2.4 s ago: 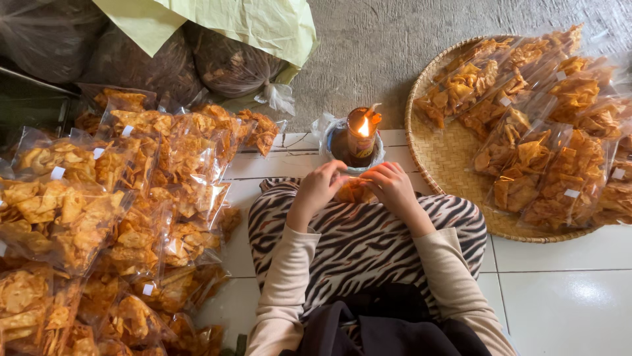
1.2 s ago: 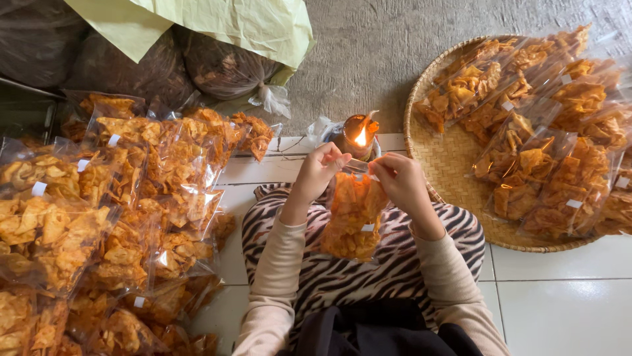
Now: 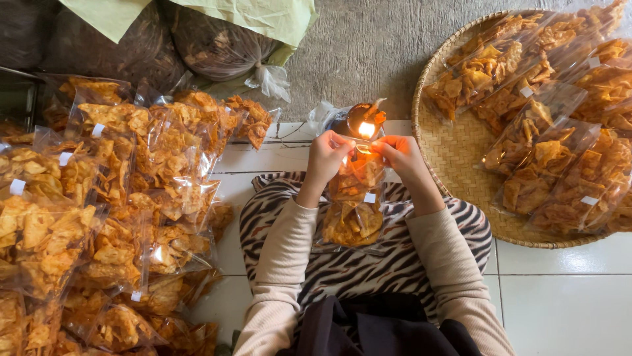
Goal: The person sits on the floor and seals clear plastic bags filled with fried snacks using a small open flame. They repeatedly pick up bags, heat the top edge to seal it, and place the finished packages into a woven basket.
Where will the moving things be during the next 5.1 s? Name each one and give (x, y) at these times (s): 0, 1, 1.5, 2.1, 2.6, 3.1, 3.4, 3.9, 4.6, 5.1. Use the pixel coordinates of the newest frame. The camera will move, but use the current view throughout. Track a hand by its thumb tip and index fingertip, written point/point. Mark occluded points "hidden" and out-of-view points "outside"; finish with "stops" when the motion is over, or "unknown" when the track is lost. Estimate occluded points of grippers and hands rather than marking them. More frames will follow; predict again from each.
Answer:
clear plastic bag of fried chips: (354, 200) (358, 199) (360, 201) (364, 203) (366, 205) (367, 206) (368, 207) (369, 212) (373, 223) (375, 226)
left hand: (352, 141)/(347, 144) (355, 142)/(346, 144) (358, 142)/(348, 145) (360, 141)/(350, 145) (361, 143)/(354, 145) (364, 143)/(356, 147) (365, 143)/(357, 147) (365, 145)/(358, 152) (362, 159)/(356, 163) (370, 163)/(364, 167)
right hand: (376, 144)/(371, 151) (381, 148)/(378, 154) (387, 152)/(384, 153) (395, 156)/(392, 156) (399, 162)/(397, 161) (402, 165)/(399, 163) (403, 166)/(400, 164) (401, 169)/(397, 166) (391, 192)/(370, 155) (391, 192)/(368, 155)

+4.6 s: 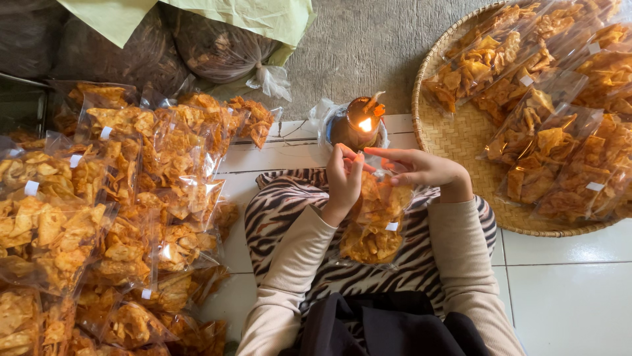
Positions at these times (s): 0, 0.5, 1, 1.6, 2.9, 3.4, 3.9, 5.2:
clear plastic bag of fried chips: (374, 217) (376, 220) (374, 213) (364, 196) (362, 189) (362, 189) (360, 190) (364, 196)
left hand: (361, 154)/(356, 158) (369, 157)/(363, 162) (360, 151)/(355, 156) (354, 143)/(348, 145) (344, 134)/(338, 138) (340, 134)/(335, 139) (333, 136)/(329, 143) (335, 145)/(326, 154)
right hand: (391, 186)/(369, 150) (391, 185)/(367, 149) (384, 167)/(374, 155) (376, 144)/(375, 148) (375, 135)/(377, 142) (374, 136)/(380, 144) (372, 136)/(380, 143) (385, 139)/(391, 139)

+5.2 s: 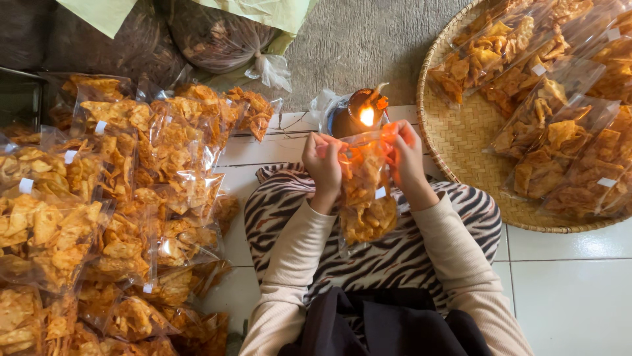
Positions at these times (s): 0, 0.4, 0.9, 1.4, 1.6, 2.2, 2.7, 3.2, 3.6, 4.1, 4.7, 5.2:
clear plastic bag of fried chips: (366, 192) (369, 200) (369, 203) (368, 206) (368, 207) (362, 199) (355, 187) stops
left hand: (336, 140)/(327, 150) (349, 152)/(340, 158) (352, 153)/(342, 160) (356, 154)/(348, 161) (357, 155)/(348, 163) (342, 143)/(340, 150) (323, 133)/(327, 139) (319, 131)/(321, 138) (318, 132)/(320, 140) (319, 135)/(320, 143) stops
right hand: (388, 134)/(394, 133) (406, 155)/(395, 137) (392, 163)/(387, 139) (388, 167)/(384, 140) (387, 166)/(379, 146) (387, 146)/(389, 147) (373, 134)/(376, 141) (370, 133)/(373, 139) (369, 132)/(371, 138) stops

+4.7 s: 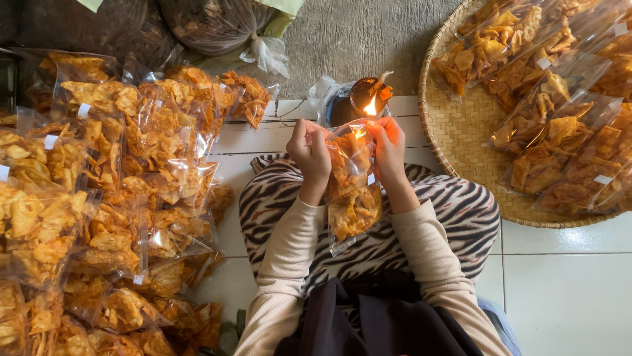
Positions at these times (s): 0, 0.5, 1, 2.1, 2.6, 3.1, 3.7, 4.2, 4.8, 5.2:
clear plastic bag of fried chips: (353, 182) (353, 183) (359, 194) (362, 195) (363, 195) (362, 195) (366, 194) (366, 181) (367, 177) (371, 178)
left hand: (319, 128)/(320, 136) (318, 130)/(320, 138) (338, 141)/(332, 149) (343, 141)/(337, 149) (343, 141)/(336, 149) (343, 141)/(337, 148) (365, 132)/(358, 134) (361, 129)/(357, 129) (361, 122)/(357, 123) (363, 121)/(358, 122)
right hand: (372, 124)/(371, 129) (372, 126)/(371, 131) (398, 140)/(397, 130) (406, 148)/(401, 133) (405, 149)/(410, 132) (406, 146)/(409, 141) (394, 144)/(392, 141) (386, 127)/(387, 130) (392, 121)/(389, 123) (396, 122)/(394, 124)

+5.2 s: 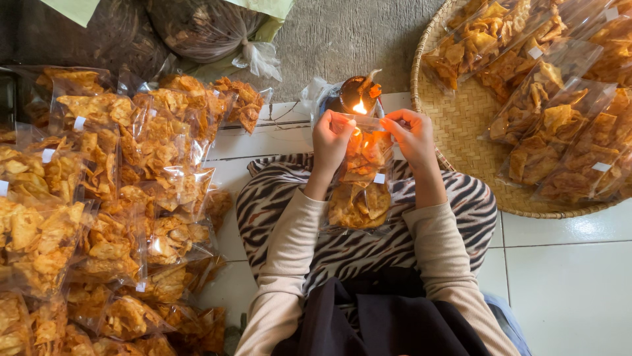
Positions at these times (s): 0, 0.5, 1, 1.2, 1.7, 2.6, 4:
clear plastic bag of fried chips: (362, 177) (363, 178) (365, 179) (366, 180) (367, 180) (369, 184) (376, 209)
left hand: (352, 121)/(347, 122) (354, 121)/(345, 124) (357, 122)/(348, 124) (356, 122)/(347, 123) (357, 122)/(347, 125) (359, 124)/(349, 127) (365, 149)/(355, 148)
right hand: (385, 120)/(383, 123) (387, 123)/(385, 125) (392, 126)/(391, 125) (394, 127)/(394, 126) (397, 129)/(397, 129) (399, 135)/(401, 135) (388, 170)/(363, 141)

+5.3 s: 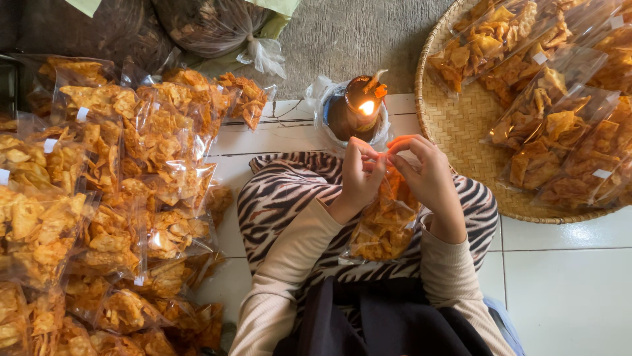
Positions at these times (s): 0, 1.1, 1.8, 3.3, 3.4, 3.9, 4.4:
clear plastic bag of fried chips: (386, 212) (390, 215) (390, 215) (388, 214) (387, 214) (371, 209) (361, 194)
left hand: (385, 156)/(375, 156) (390, 157)/(382, 155) (391, 157)/(383, 156) (384, 156)/(377, 155) (386, 156)/(378, 155) (375, 147)/(369, 147) (355, 130)/(349, 132)
right hand: (390, 158)/(393, 151) (402, 155)/(404, 151) (405, 151)/(406, 151) (410, 153)/(406, 152) (405, 153)/(406, 145) (390, 146)/(393, 144) (381, 143)/(380, 140)

